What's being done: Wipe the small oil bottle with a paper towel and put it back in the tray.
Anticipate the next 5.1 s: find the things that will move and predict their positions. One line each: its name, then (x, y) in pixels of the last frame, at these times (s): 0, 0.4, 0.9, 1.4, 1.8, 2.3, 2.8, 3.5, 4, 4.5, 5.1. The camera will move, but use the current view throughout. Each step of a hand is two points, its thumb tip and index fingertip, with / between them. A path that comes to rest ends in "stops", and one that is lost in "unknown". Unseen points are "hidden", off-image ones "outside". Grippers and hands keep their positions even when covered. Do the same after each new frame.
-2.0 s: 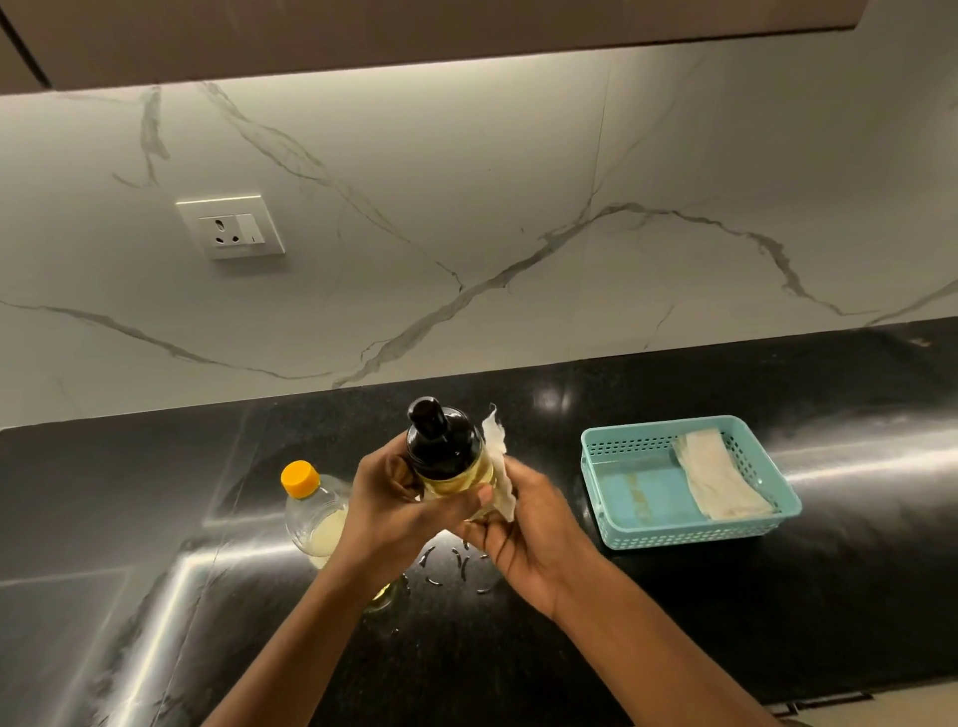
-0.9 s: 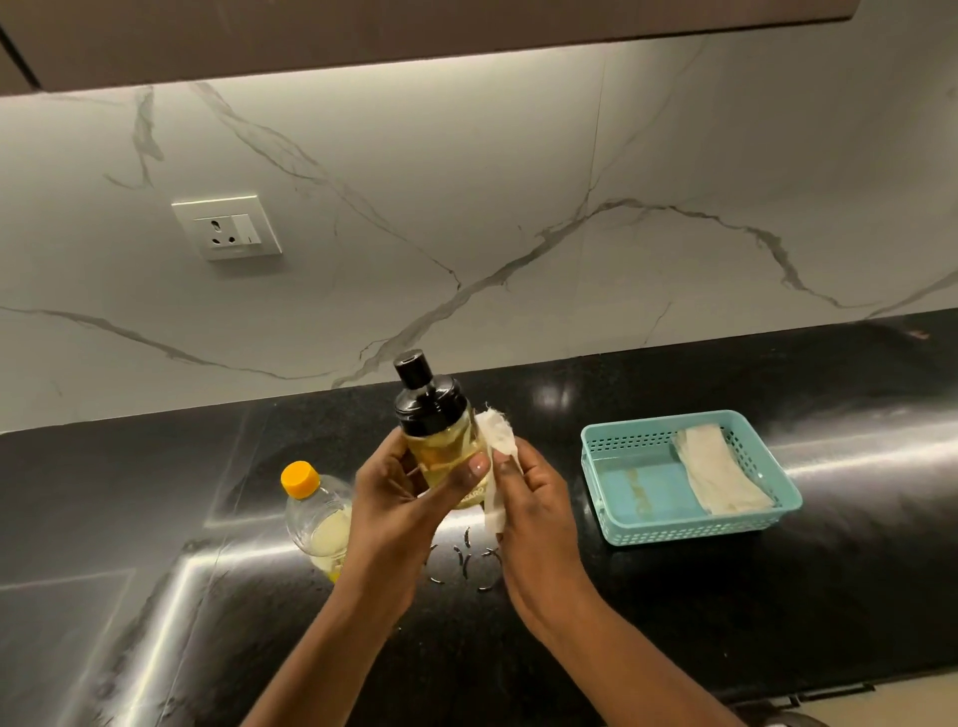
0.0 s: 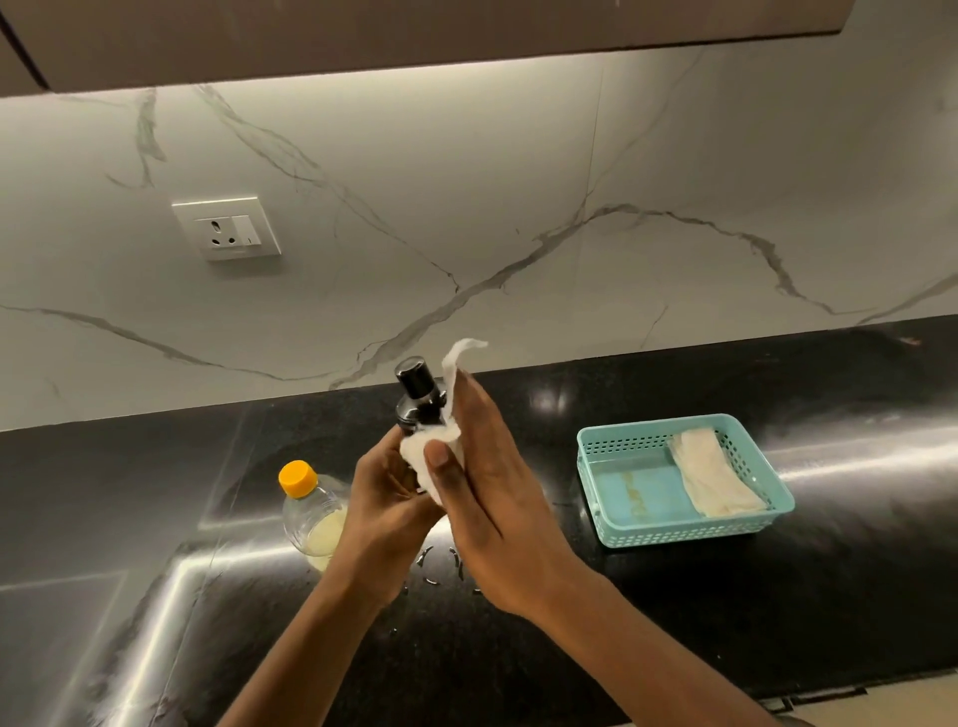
small oil bottle with black cap: (427, 420) (421, 423) (414, 436) (426, 431) (444, 440) (442, 433) (433, 444) (437, 462) (447, 459) (444, 464) (447, 473)
crumpled white paper towel: (439, 427) (426, 434) (439, 419) (480, 444) (489, 465) (498, 466) (481, 449) (471, 430) (502, 470) (534, 435) (425, 411)
left hand: (476, 468)/(468, 427) (465, 480)/(463, 438) (466, 479)/(458, 427) (464, 470)/(444, 411) (472, 495)/(464, 420) (472, 464)/(456, 426) (476, 468)/(454, 412) (481, 493)/(461, 427) (487, 490)/(457, 426) (476, 493)/(452, 434) (498, 506)/(469, 433)
right hand: (433, 445)/(455, 360) (429, 434)/(433, 363) (431, 399)/(417, 375) (479, 436)/(438, 446) (484, 443)/(432, 453) (498, 450)/(477, 436) (492, 446)/(471, 433) (484, 434)/(451, 410) (503, 473)/(462, 472) (549, 411)/(521, 426) (465, 480)/(441, 403)

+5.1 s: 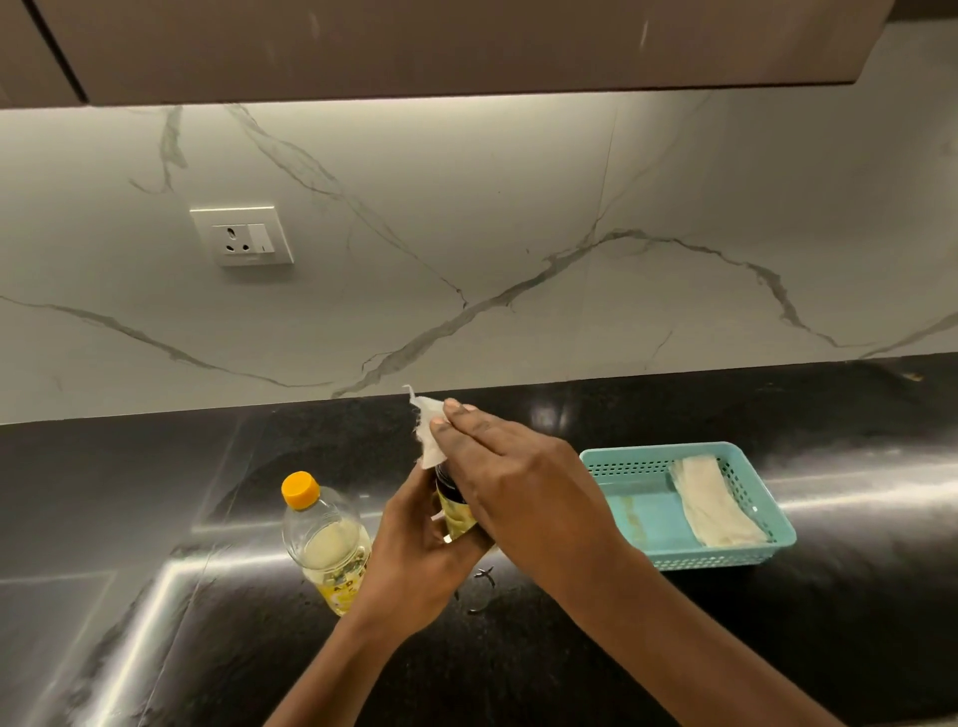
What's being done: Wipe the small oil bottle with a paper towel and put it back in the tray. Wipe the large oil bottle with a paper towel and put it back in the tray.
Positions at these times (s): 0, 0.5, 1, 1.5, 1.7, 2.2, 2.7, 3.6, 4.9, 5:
small oil bottle with black cap: (451, 492) (437, 487) (424, 481) (433, 497) (442, 500) (563, 464) (675, 466) (673, 470) (654, 479) (654, 479)
crumpled white paper towel: (430, 427) (416, 426) (531, 491) (518, 623) (518, 623) (518, 623) (518, 623) (518, 623) (487, 578) (460, 543)
left hand: (500, 528)/(474, 453) (485, 506)/(457, 441) (462, 503)/(439, 452) (469, 521)/(447, 472) (479, 528)/(457, 470) (587, 493)/(571, 440) (684, 499)/(675, 464) (678, 509)/(665, 483) (336, 494)/(315, 473) (334, 494)/(323, 477)
right hand: (468, 500)/(448, 421) (460, 505)/(435, 433) (550, 504)/(537, 490) (512, 580)/(504, 542) (469, 546)/(470, 481) (553, 505)/(565, 441) (666, 499)/(673, 453) (666, 502)/(670, 469) (481, 563)/(469, 553) (457, 526)/(448, 512)

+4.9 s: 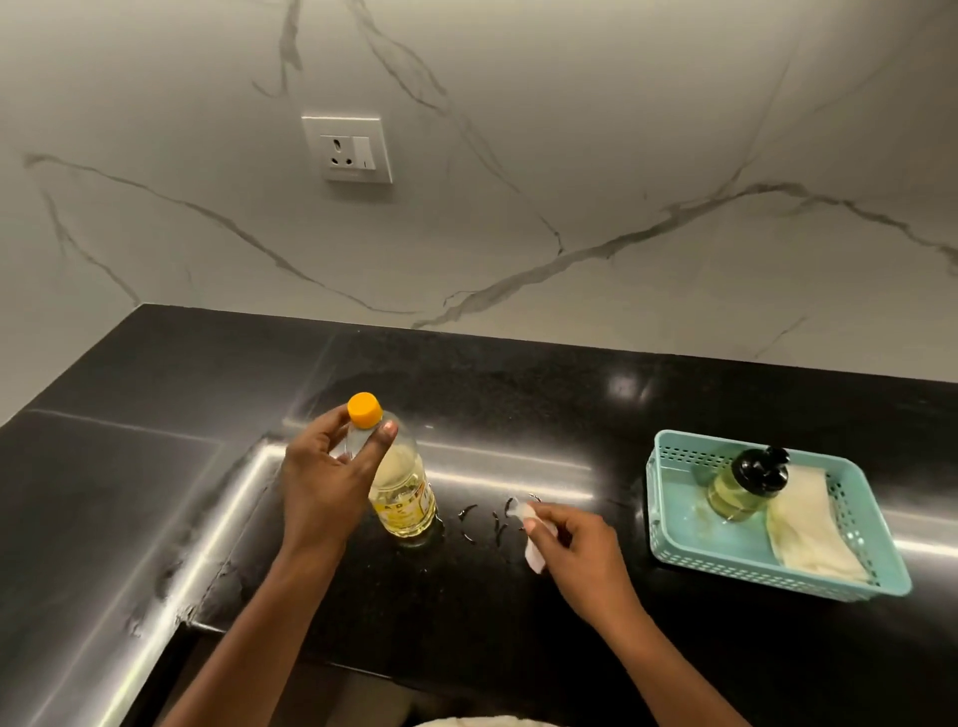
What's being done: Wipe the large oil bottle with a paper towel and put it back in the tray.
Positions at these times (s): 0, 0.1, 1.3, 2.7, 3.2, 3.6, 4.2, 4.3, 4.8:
large oil bottle with yellow cap: (395, 477) (395, 474) (447, 434) (422, 421) (426, 420) (425, 428) (434, 413) (444, 404) (413, 421)
crumpled white paper towel: (531, 537) (510, 497) (401, 421) (527, 448) (547, 451) (551, 470) (541, 487) (538, 488) (526, 448)
left hand: (397, 422)/(380, 399) (395, 423)/(386, 404) (364, 390)/(375, 367) (317, 389)/(324, 372) (315, 407)/(323, 389) (318, 408)/(341, 384) (320, 381)/(346, 350) (373, 399)/(381, 372) (436, 442)/(409, 398)
right hand: (528, 521)/(518, 509) (510, 480)/(504, 464) (388, 451)/(420, 362) (540, 414)/(516, 408) (556, 436)/(529, 427) (549, 435)/(537, 430) (544, 448)/(517, 439) (543, 448)/(518, 435) (538, 421)/(545, 376)

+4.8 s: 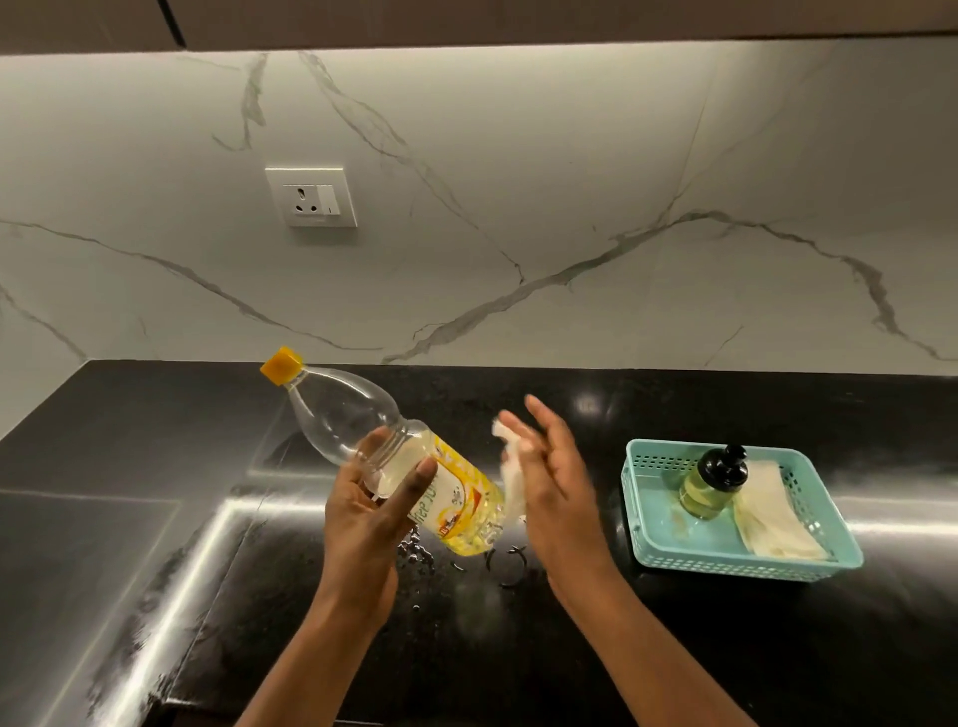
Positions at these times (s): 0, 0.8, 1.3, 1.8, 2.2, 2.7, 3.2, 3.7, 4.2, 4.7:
large oil bottle with yellow cap: (395, 454) (416, 451) (409, 439) (397, 416) (391, 413) (400, 424) (418, 427) (444, 452) (460, 482) (476, 488)
crumpled white paper towel: (510, 468) (451, 472) (447, 483) (512, 504) (492, 511) (434, 522) (474, 483) (518, 441) (449, 420) (456, 399)
left hand: (426, 470)/(394, 430) (428, 464)/(428, 427) (422, 454)/(416, 418) (416, 446)/(393, 393) (419, 452)/(392, 393) (416, 457)/(411, 417) (407, 460)/(423, 415) (477, 499)/(438, 432) (494, 521)/(457, 450) (509, 538)/(465, 449)
right hand: (522, 440)/(523, 397) (454, 449)/(444, 398) (467, 463)/(466, 414) (502, 483)/(474, 483) (505, 492)/(470, 493) (504, 485)/(451, 484) (500, 480)/(465, 479) (515, 432)/(509, 394) (464, 435)/(439, 367) (483, 403)/(482, 352)

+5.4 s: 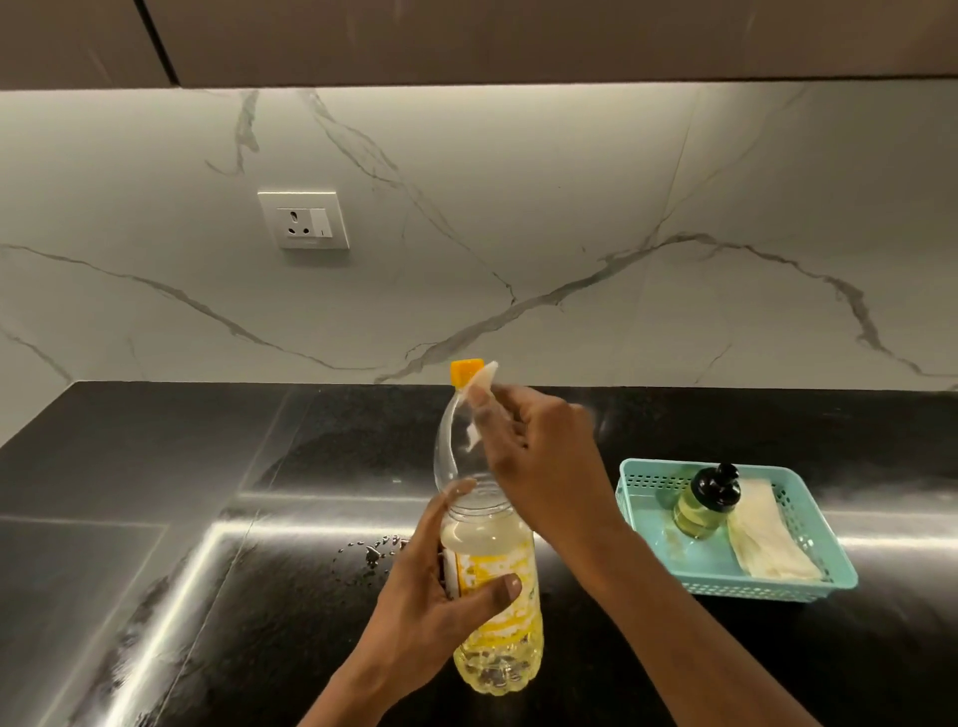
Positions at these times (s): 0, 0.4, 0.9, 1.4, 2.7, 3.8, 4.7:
large oil bottle with yellow cap: (485, 525) (487, 528) (489, 532) (457, 519) (412, 454) (444, 452) (438, 452)
crumpled white paper towel: (479, 399) (496, 369) (476, 392) (475, 444) (490, 525) (538, 561) (557, 518)
left hand: (515, 584)/(474, 481) (513, 591)/(477, 485) (517, 598)/(484, 489) (487, 572)/(454, 480) (450, 505)/(405, 438) (492, 514)/(432, 426) (490, 488)/(445, 428)
right hand: (476, 389)/(473, 414) (505, 386)/(498, 363) (484, 382)/(487, 359) (483, 453)/(467, 476) (487, 538)/(463, 503) (547, 496)/(483, 515) (520, 510)/(533, 477)

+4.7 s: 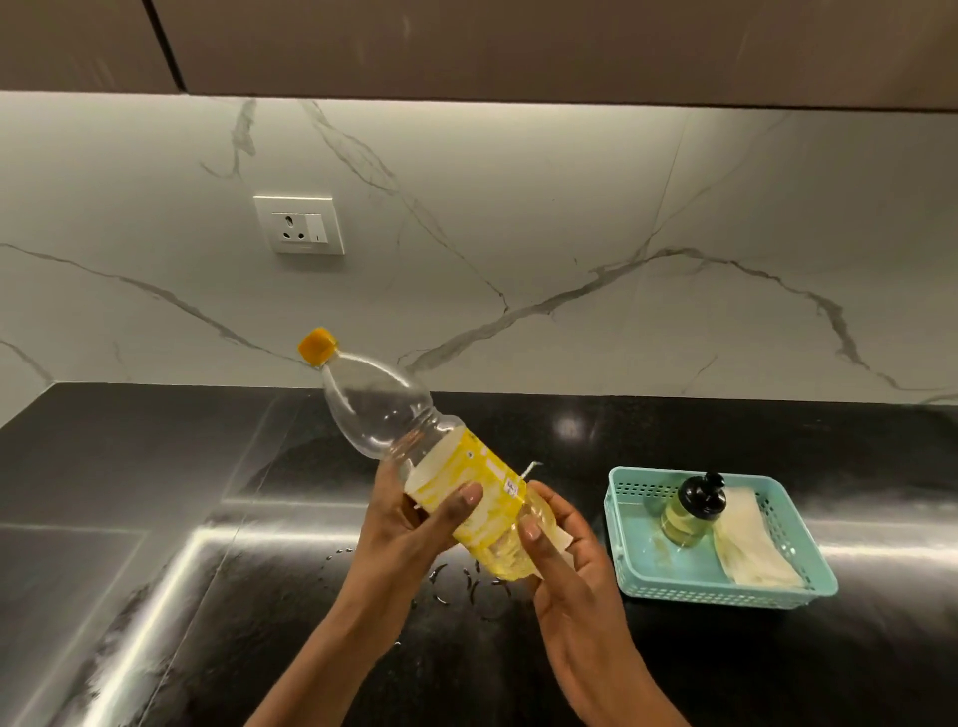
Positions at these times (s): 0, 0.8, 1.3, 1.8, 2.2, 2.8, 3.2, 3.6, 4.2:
large oil bottle with yellow cap: (433, 459) (409, 473) (438, 499) (435, 489) (432, 492) (400, 470) (349, 465) (338, 480) (350, 491)
crumpled white paper towel: (549, 525) (512, 558) (479, 508) (456, 482) (499, 462) (519, 554) (538, 553) (490, 595) (491, 633)
left hand: (485, 494)/(440, 434) (452, 526)/(428, 461) (484, 570)/(455, 484) (481, 560)/(453, 473) (474, 560)/(441, 480) (447, 535)/(411, 461) (401, 531)/(357, 454) (382, 550)/(344, 470) (391, 564)/(360, 481)
right hand: (514, 516)/(526, 484) (502, 545)/(486, 484) (490, 494)/(475, 435) (462, 488)/(455, 447) (497, 499)/(486, 536) (504, 575)/(477, 575) (528, 557)/(521, 573) (509, 622)/(515, 627) (465, 596)/(470, 563)

